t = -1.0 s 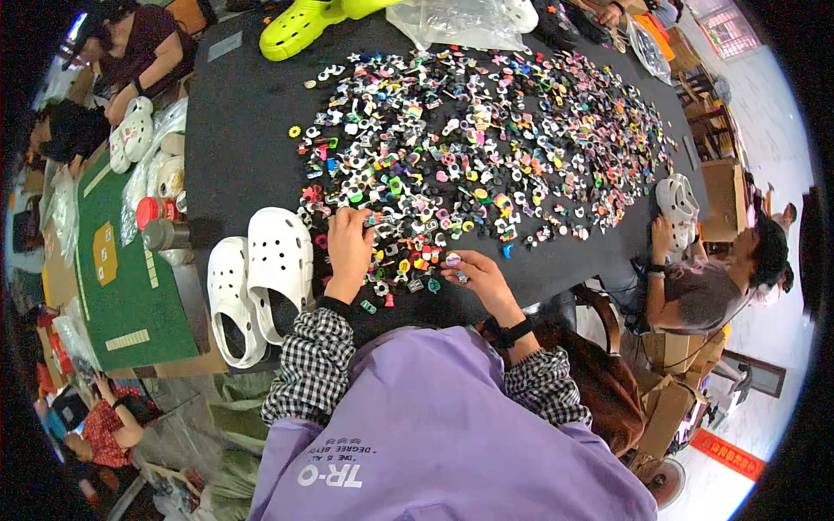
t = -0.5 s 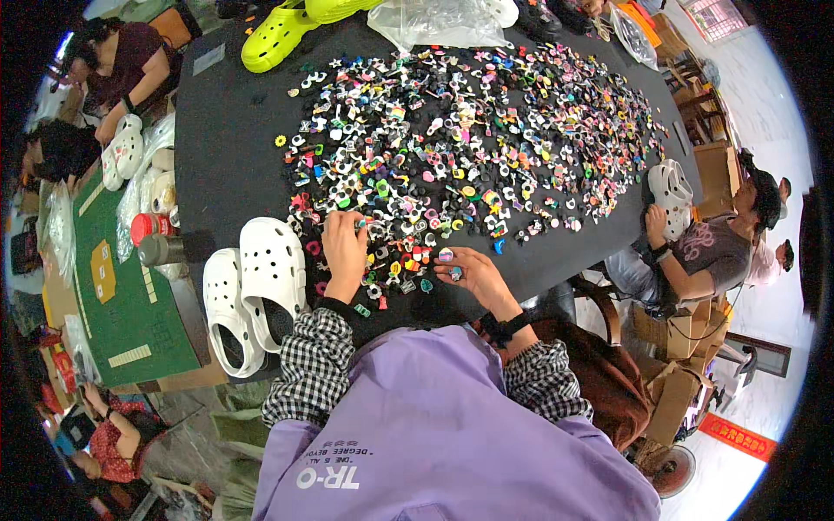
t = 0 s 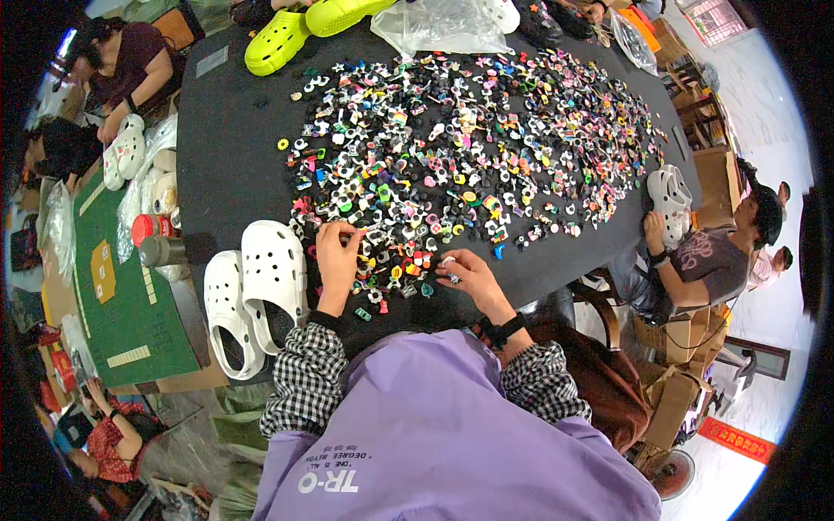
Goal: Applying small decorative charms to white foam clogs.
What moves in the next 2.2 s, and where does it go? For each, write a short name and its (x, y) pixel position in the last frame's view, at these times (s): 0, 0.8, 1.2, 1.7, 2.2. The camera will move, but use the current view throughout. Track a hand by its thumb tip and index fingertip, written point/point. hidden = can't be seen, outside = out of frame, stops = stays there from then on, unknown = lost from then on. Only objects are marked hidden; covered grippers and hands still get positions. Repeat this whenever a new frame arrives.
small colorful shoe charm: (360, 232) (389, 257) (423, 277) (430, 274) hidden
left hand: (357, 232)/(350, 232) (386, 259)/(385, 249) (419, 273)/(417, 271) (414, 274)/(417, 268) (389, 270)/(394, 260)

